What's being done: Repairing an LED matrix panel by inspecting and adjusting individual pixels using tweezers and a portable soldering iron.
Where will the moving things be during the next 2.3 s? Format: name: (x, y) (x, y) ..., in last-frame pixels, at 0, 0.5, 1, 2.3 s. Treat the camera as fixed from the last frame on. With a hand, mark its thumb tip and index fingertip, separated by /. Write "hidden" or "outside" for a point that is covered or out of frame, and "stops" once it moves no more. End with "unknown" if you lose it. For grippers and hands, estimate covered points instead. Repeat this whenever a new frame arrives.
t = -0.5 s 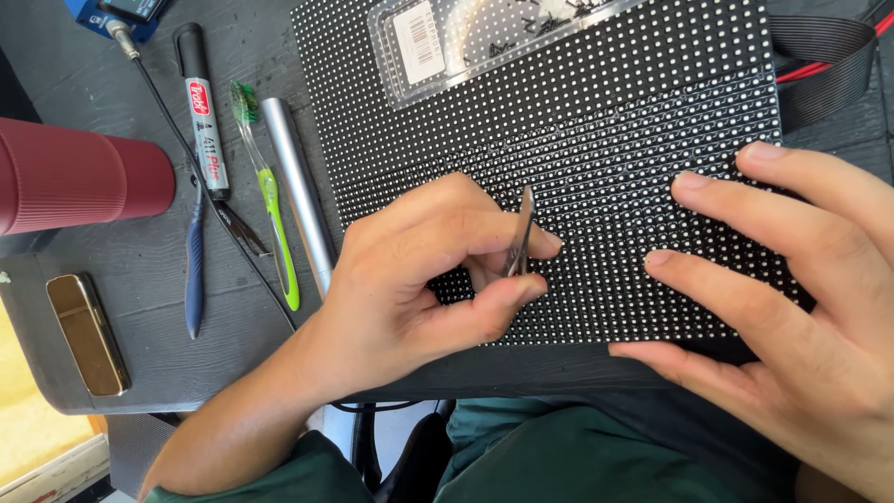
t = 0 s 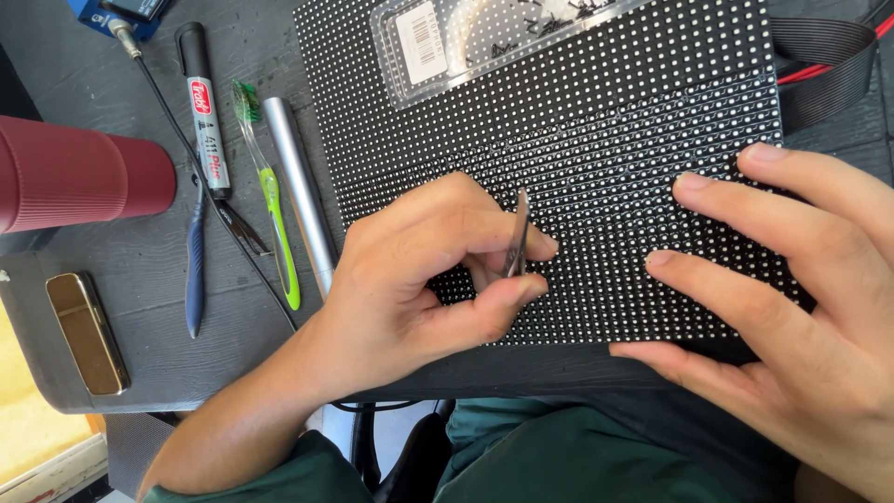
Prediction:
metal tweezers: (518, 239) (518, 239) (513, 240) (455, 462)
left hand: (540, 290)/(547, 247) (539, 289)/(545, 246) (537, 288)/(543, 249) (521, 492)/(536, 450)
right hand: (618, 337)/(664, 252) (615, 334)/(661, 251) (618, 334)/(665, 254) (564, 428)/(560, 395)

